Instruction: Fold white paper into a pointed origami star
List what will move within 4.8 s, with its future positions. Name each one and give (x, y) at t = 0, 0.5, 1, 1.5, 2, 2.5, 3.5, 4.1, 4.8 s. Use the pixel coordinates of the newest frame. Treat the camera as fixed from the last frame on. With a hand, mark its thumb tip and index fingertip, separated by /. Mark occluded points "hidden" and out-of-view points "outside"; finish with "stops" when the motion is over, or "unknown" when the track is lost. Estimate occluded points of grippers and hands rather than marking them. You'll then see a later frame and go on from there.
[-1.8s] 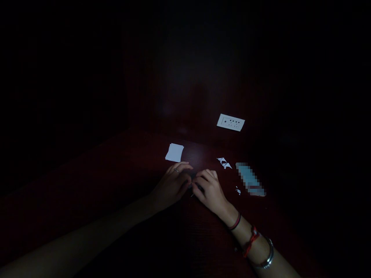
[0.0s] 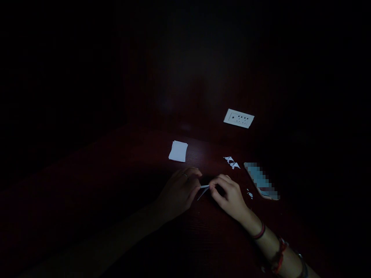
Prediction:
left hand: (197, 186)/(201, 187) (196, 184)/(198, 187) (198, 185)/(201, 186) (200, 186)/(203, 187) (200, 187)/(203, 188) (200, 185)/(203, 187) (200, 187)/(202, 184) (199, 184)/(202, 186) (200, 193)/(205, 187)

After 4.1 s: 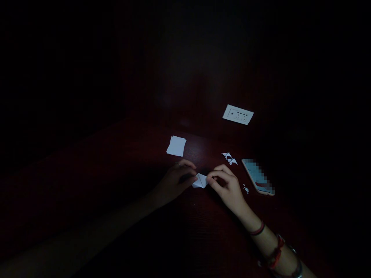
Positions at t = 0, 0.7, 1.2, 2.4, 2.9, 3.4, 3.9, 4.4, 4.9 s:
white origami paper: (200, 181) (201, 182) (199, 186) (193, 187) (195, 183) (194, 183) (194, 182) (195, 182) (197, 181)
left hand: (196, 177)/(198, 179) (196, 185)/(201, 180) (195, 181)/(196, 184) (191, 187)/(190, 183) (187, 181)/(190, 184) (187, 192)/(193, 185) (190, 185)/(192, 183) (186, 185)/(191, 180) (188, 180)/(196, 171)
right hand: (210, 179)/(207, 180) (209, 178)/(207, 182) (205, 180)/(203, 183) (199, 191)/(199, 184) (206, 187)/(203, 190) (204, 188)/(197, 184) (200, 187)/(196, 185) (206, 176)/(205, 183) (212, 173)/(210, 179)

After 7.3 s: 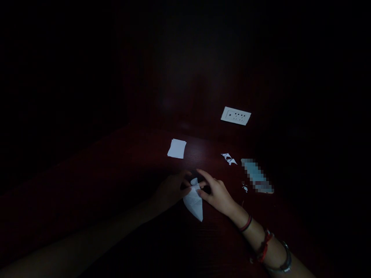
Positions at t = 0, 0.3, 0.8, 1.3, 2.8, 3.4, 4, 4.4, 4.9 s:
white origami paper: (194, 199) (194, 194) (193, 197) (191, 196) (189, 194) (185, 200) (188, 198) (190, 195) (192, 194)
left hand: (191, 188)/(192, 175) (187, 183)/(188, 170) (186, 185)/(188, 168) (186, 185)/(189, 169) (182, 184)/(184, 160) (184, 185)/(187, 163) (183, 183)/(187, 163) (182, 185)/(190, 163) (184, 188)/(186, 159)
right hand: (201, 191)/(197, 170) (203, 188)/(201, 168) (202, 193)/(194, 173) (197, 189)/(194, 168) (199, 192)/(190, 175) (201, 193)/(189, 176) (195, 191)/(190, 170) (196, 191)/(192, 169) (195, 188)/(195, 166)

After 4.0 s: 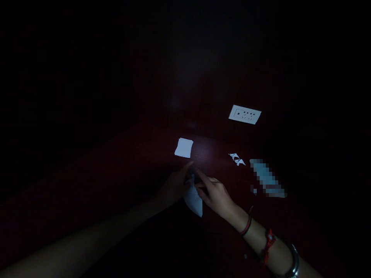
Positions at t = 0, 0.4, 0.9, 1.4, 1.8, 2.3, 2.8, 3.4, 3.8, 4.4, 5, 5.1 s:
left hand: (189, 183)/(193, 162) (188, 184)/(196, 162) (190, 187)/(192, 159) (189, 187)/(194, 161) (190, 189)/(196, 163) (185, 196)/(196, 174) (193, 187)/(195, 163) (190, 182)/(193, 166) (189, 183)/(192, 175) (198, 184)/(194, 181) (193, 179)/(195, 169) (191, 181)/(193, 174)
right hand: (200, 191)/(195, 170) (201, 191)/(198, 169) (201, 188)/(200, 166) (201, 188)/(195, 181) (202, 188)/(196, 183) (200, 188)/(197, 184) (199, 187)/(193, 181) (199, 187)/(196, 184) (200, 186)/(198, 176) (203, 185)/(196, 182) stops

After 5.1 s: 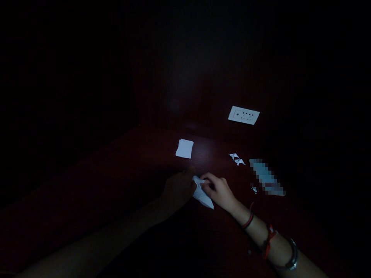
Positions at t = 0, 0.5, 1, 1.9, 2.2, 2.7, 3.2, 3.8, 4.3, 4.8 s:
white origami paper: (201, 193) (201, 195) (201, 175) (202, 166) (203, 171) (204, 171) (202, 168) (206, 169) (206, 170) (200, 168)
left hand: (193, 181)/(195, 174) (190, 184)/(196, 182) (197, 176)/(204, 172) (202, 173)/(195, 154) (197, 170)/(202, 163) (202, 175)/(207, 167) (203, 175)/(203, 168) (202, 176)/(207, 163) (202, 179)/(209, 169) (202, 177)/(203, 170)
right hand: (205, 185)/(200, 182) (209, 184)/(204, 186) (212, 178)/(209, 178) (213, 175)/(209, 173) (213, 176)/(211, 166) (212, 178)/(208, 170) (213, 179)/(207, 173) (212, 179)/(205, 175) (211, 180)/(203, 177) (210, 177)/(206, 165)

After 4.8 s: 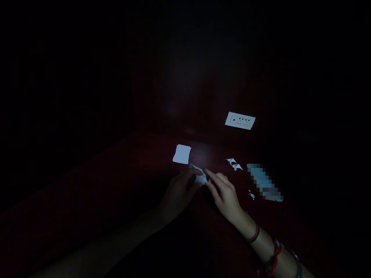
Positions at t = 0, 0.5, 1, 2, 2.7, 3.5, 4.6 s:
white origami paper: (199, 175) (201, 176) (202, 177) (205, 177) (205, 181) (206, 178) (205, 181)
right hand: (209, 184)/(204, 171) (212, 184)/(206, 174) (212, 184)/(207, 172) (213, 184)/(209, 170) (213, 183)/(209, 178) (211, 185)/(206, 183) (212, 186)/(205, 182)

